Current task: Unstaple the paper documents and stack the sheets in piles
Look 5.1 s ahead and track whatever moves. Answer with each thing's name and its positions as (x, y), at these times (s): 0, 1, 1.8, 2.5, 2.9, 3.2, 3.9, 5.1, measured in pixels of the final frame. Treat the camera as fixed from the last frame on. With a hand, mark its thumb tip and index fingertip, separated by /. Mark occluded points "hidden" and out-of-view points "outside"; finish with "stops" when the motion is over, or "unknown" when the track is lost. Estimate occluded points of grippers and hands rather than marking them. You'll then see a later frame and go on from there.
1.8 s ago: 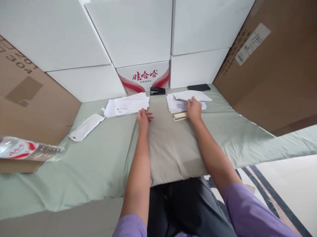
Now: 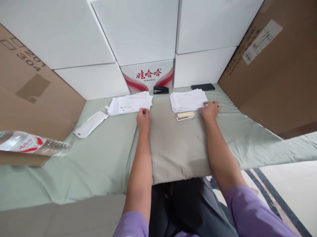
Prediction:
printed paper forms: (135, 102) (149, 106) (170, 105) (166, 108) (163, 107) (161, 113) (153, 111) (154, 115)
printed paper slip: hidden (134, 101) (134, 101) (142, 95) (152, 112) (153, 105) hidden hidden
left hand: (147, 109)/(149, 111) (149, 107)/(149, 105) (146, 106)/(145, 101) (139, 98)/(140, 99) (168, 120)/(169, 115) (150, 112)/(143, 103) (133, 112)/(129, 106) (146, 117)/(145, 113)
right hand: (205, 108)/(204, 103) (162, 117)/(163, 105) (179, 109)/(178, 104) (173, 109)/(172, 105) (168, 113)/(164, 109) (168, 112)/(168, 106) (167, 110)/(165, 110) (166, 115)/(166, 119)

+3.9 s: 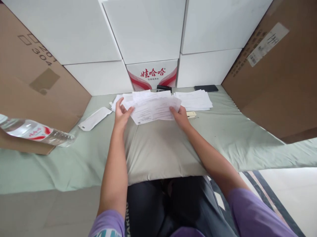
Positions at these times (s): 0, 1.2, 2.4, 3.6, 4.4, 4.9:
cream stapler: (191, 115) (191, 115) (182, 115) stops
printed paper forms: (155, 109) (156, 113) (159, 121) (161, 124) (159, 126) (159, 126)
left hand: (136, 108)/(133, 103) (148, 114)/(147, 110) (151, 122)/(150, 120) (153, 124)/(151, 124) (180, 115)/(177, 115) (181, 116)/(178, 115)
right hand: (169, 108)/(167, 109) (168, 114)/(167, 117) (185, 110)/(183, 110) (183, 110)/(181, 110) (183, 111)/(179, 111) (182, 111)/(178, 112)

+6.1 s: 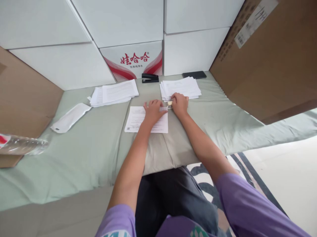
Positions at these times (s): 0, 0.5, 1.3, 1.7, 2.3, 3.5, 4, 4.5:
printed paper forms: (146, 120) (139, 112) (139, 102) (144, 100) (188, 72) (180, 88) stops
printed paper sheet: (120, 91) (120, 91) (120, 91) (120, 91) (120, 91) (120, 91) (120, 91) (120, 83)
left hand: (166, 111)/(164, 108) (132, 91)/(132, 94) (113, 97)/(114, 98) (119, 95)/(120, 97) (128, 95)/(127, 98) (135, 102)/(136, 103) (135, 99)/(133, 91) (123, 92)/(125, 93)
right hand: (176, 99)/(171, 100) (160, 105)/(159, 102) (150, 105)/(148, 114) (155, 104)/(154, 106) (197, 76)/(192, 68) (187, 97)/(180, 89) (192, 90)/(192, 86) (196, 87)/(195, 84)

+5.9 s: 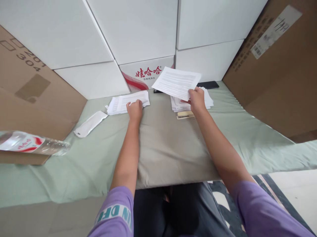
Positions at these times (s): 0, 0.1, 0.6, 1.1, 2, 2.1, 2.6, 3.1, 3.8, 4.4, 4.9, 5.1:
densely printed paper sheets: (176, 83) (174, 86) (165, 102) (164, 103) (162, 123) (162, 123) (163, 119) (161, 127) stops
printed paper sheet: (133, 99) (135, 97) (158, 107) (157, 105) hidden hidden hidden hidden hidden hidden hidden hidden
left hand: (140, 102)/(142, 104) (135, 98)/(138, 100) (176, 107)/(176, 110) (144, 112)/(139, 104) (147, 121)/(146, 119) (150, 123)/(149, 118) (151, 120)/(151, 118) (151, 123)/(150, 123) stops
right hand: (187, 90)/(186, 86) (185, 92)/(183, 88) (174, 96)/(175, 100) (181, 102)/(178, 101) (177, 116)/(176, 118) (178, 116)/(176, 118) (179, 114)/(177, 118) (192, 107)/(188, 107) (184, 114)/(180, 113) (182, 114)/(179, 115) stops

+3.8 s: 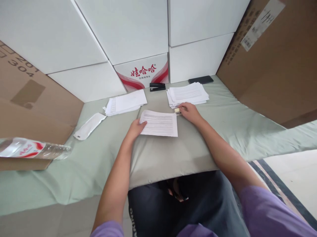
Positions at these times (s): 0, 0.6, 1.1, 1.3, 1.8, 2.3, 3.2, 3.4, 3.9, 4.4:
left hand: (148, 122)/(147, 122) (148, 122)/(147, 121) (149, 122)/(148, 122) (149, 122)/(148, 122) (149, 123)/(148, 122) (143, 116)/(141, 111) (177, 113)/(173, 114) (177, 113)/(173, 114) (177, 113)/(173, 114) (176, 118)/(177, 115)
right hand: (181, 109)/(177, 109) (179, 109)/(177, 111) (179, 110)/(177, 112) (179, 110)/(177, 111) (180, 109)/(176, 112) (180, 109)/(176, 113) (178, 109)/(176, 104) (178, 109)/(175, 108) (179, 109)/(175, 112) (187, 105)/(181, 105)

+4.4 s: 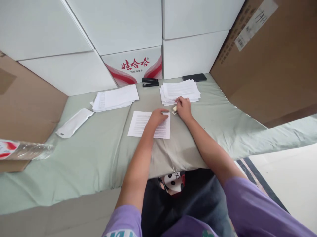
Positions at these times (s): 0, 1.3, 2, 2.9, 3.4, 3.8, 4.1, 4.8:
densely printed paper sheets: (149, 124) (158, 120) (157, 106) (184, 85) (182, 87) (179, 89) stops
left hand: (168, 115)/(169, 112) (149, 100)/(150, 99) (139, 98)/(141, 101) (146, 102)/(148, 105) (145, 102)/(147, 104) (141, 102)/(143, 101) (134, 101)/(135, 96) (120, 97)/(122, 102)
right hand: (179, 102)/(174, 102) (168, 105)/(164, 107) (166, 105)/(166, 107) (184, 94)/(183, 93) unknown

